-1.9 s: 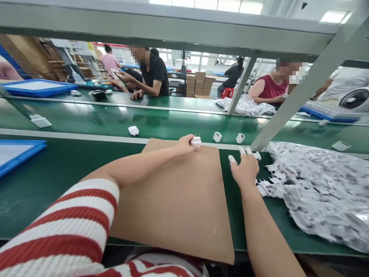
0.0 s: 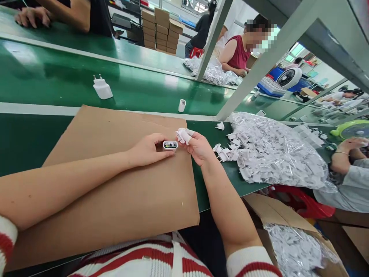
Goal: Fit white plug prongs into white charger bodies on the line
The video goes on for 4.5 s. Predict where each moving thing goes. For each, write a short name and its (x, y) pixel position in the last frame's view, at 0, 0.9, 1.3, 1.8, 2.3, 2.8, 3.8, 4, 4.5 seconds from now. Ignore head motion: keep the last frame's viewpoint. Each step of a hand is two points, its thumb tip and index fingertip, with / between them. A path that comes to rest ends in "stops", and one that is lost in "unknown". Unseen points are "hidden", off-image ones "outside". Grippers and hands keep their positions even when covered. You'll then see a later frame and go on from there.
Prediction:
white charger body: (170, 145) (164, 148) (172, 156) (162, 151) (165, 151) (154, 157) (148, 153) (153, 152) (168, 161)
white plug prong piece: (182, 135) (170, 144) (174, 150) (172, 146) (173, 147) (166, 150) (156, 140) (160, 139) (172, 135)
left hand: (175, 153)/(173, 146) (175, 153)/(170, 151) (176, 156)/(173, 150) (174, 150)/(173, 146) (171, 153)/(167, 155) (172, 157)/(175, 141) (170, 151)/(167, 137) (170, 156)/(173, 135) (177, 176)/(178, 140)
right hand: (179, 135)/(180, 130) (177, 148)/(169, 145) (172, 147)/(168, 142) (175, 144)/(175, 137) (172, 150)/(175, 143) (172, 151)/(174, 143) (169, 159)/(171, 139) (171, 157)/(176, 135) (180, 168)/(189, 143)

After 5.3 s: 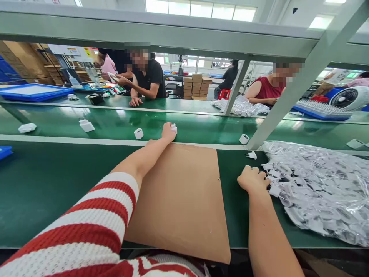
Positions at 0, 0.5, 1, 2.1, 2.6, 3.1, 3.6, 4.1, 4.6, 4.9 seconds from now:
white charger body: (139, 134) (134, 132) (184, 143) (190, 164) (189, 163) (188, 141) (180, 136) (172, 130) stops
white plug prong piece: hidden (233, 166) (226, 154) (178, 157) (182, 159) (188, 136) (180, 131) (171, 126) stops
white charger body: (244, 139) (244, 139) (244, 139) (244, 139) (244, 139) (244, 139) (244, 139) (207, 143) (200, 163) (198, 162)
white plug prong piece: hidden hidden hidden hidden hidden hidden (244, 159) (231, 154) (206, 163) (213, 163)
left hand: (179, 130)/(176, 124) (144, 133)/(135, 132) (183, 146)/(181, 140) (200, 172)/(200, 170) (201, 172)/(199, 171) (193, 145)/(191, 140) (192, 133)/(189, 117) (207, 148)/(202, 142) (208, 174)/(203, 170) (205, 180)/(206, 154)
right hand: (246, 177)/(248, 173) (237, 170)/(235, 163) (226, 156)/(222, 151) (206, 168)/(198, 166) (208, 168)/(200, 168) (236, 169)/(245, 163) (240, 159)/(240, 155) (230, 155)/(233, 153) (208, 164)/(205, 160) (210, 162)/(213, 160)

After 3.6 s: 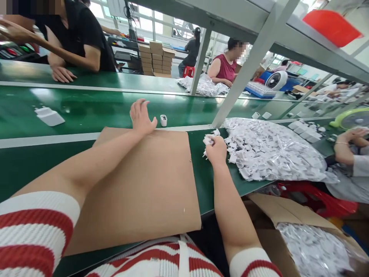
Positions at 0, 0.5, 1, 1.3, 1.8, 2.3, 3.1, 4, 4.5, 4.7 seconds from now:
white charger body: (84, 130) outside stops
white plug prong piece: (77, 123) outside stops
white charger body: (164, 120) (170, 131) (165, 154) (161, 152) (160, 153) (156, 153) (154, 154) (173, 162) (182, 164) (185, 155)
white plug prong piece: (208, 140) (210, 140) (154, 150) (145, 146) (149, 150) (148, 151) (148, 152) (173, 160) (183, 160) (187, 152)
left hand: (156, 120)/(148, 101) (174, 134)/(168, 129) (178, 161)/(173, 159) (175, 168)/(174, 141) (178, 160)/(174, 157) (178, 160)/(173, 158) (178, 161)/(173, 158) (174, 153)/(181, 154) (177, 154)/(180, 152) (179, 155)/(176, 151)
right hand: (205, 140)/(205, 137) (197, 139)/(199, 136) (177, 152)/(173, 148) (178, 150)/(181, 147) (179, 154)/(172, 150) (180, 156)/(172, 152) (183, 156)/(174, 153) (181, 155)/(177, 149) (181, 155)/(176, 151) (184, 151)/(185, 137)

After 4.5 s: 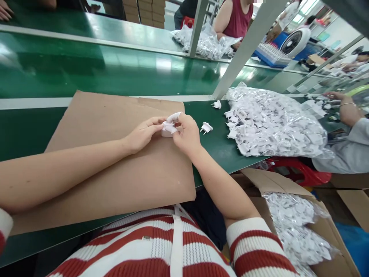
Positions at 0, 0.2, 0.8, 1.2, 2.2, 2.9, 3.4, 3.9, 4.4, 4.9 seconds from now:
white charger body: (167, 132) (172, 122) (111, 74) outside stops
white plug prong piece: (169, 125) (173, 116) (109, 64) outside stops
white plug prong piece: (206, 128) (206, 128) (195, 123) (174, 124) (160, 125) (160, 125) (162, 123) (164, 126) (167, 119) (174, 114)
left hand: (167, 126)/(171, 124) (170, 127)/(167, 123) (119, 86)/(111, 77) (155, 116)/(153, 104) (166, 133)/(164, 134) (162, 132)/(162, 133) (165, 131)/(164, 131) (164, 129)/(162, 131) (155, 110)/(154, 111) (155, 82)/(150, 79)
right hand: (172, 128)/(167, 123) (176, 122)/(177, 105) (194, 123)/(191, 117) (173, 122)/(178, 121) (160, 126)/(165, 121) (159, 128)/(162, 120) (161, 127)/(164, 118) (163, 129)/(164, 122) (166, 120)/(169, 121) (171, 114)/(172, 115)

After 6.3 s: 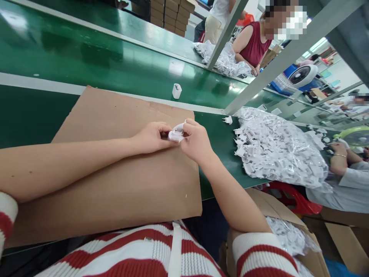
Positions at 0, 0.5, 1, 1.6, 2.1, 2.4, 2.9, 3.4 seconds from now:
white charger body: (174, 136) (189, 140) (198, 126) (198, 131) (104, 53) (102, 46) stops
white plug prong piece: (177, 134) (187, 132) (206, 112) (203, 117) (98, 57) (93, 53) (73, 42) (73, 42)
white charger body: (176, 91) (176, 91) (176, 91) (176, 91) (176, 91) (176, 91) (142, 72) (182, 131)
white plug prong piece: (228, 120) (228, 120) (228, 120) (228, 120) (225, 121) (218, 126) (215, 117) (201, 123)
left hand: (178, 144)/(174, 142) (182, 143)/(179, 134) (180, 141)/(181, 119) (183, 136)/(177, 124) (112, 71)/(91, 54) (117, 77)/(97, 44) (146, 91)/(139, 86) (182, 139)/(179, 132)
right hand: (185, 140)/(179, 140) (192, 127)/(191, 116) (183, 140)/(184, 119) (179, 140)/(179, 120) (216, 124)/(219, 120) (217, 127)/(218, 120) (212, 118)/(210, 113) (195, 122)/(197, 120)

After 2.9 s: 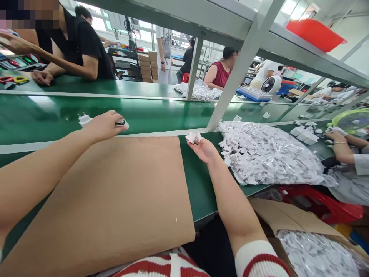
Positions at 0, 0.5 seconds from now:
white charger body: (122, 125) (168, 158)
white plug prong piece: (193, 138) (177, 146)
left hand: (135, 131)/(130, 128) (169, 162)/(167, 157)
right hand: (193, 138)/(191, 135) (175, 146)/(178, 143)

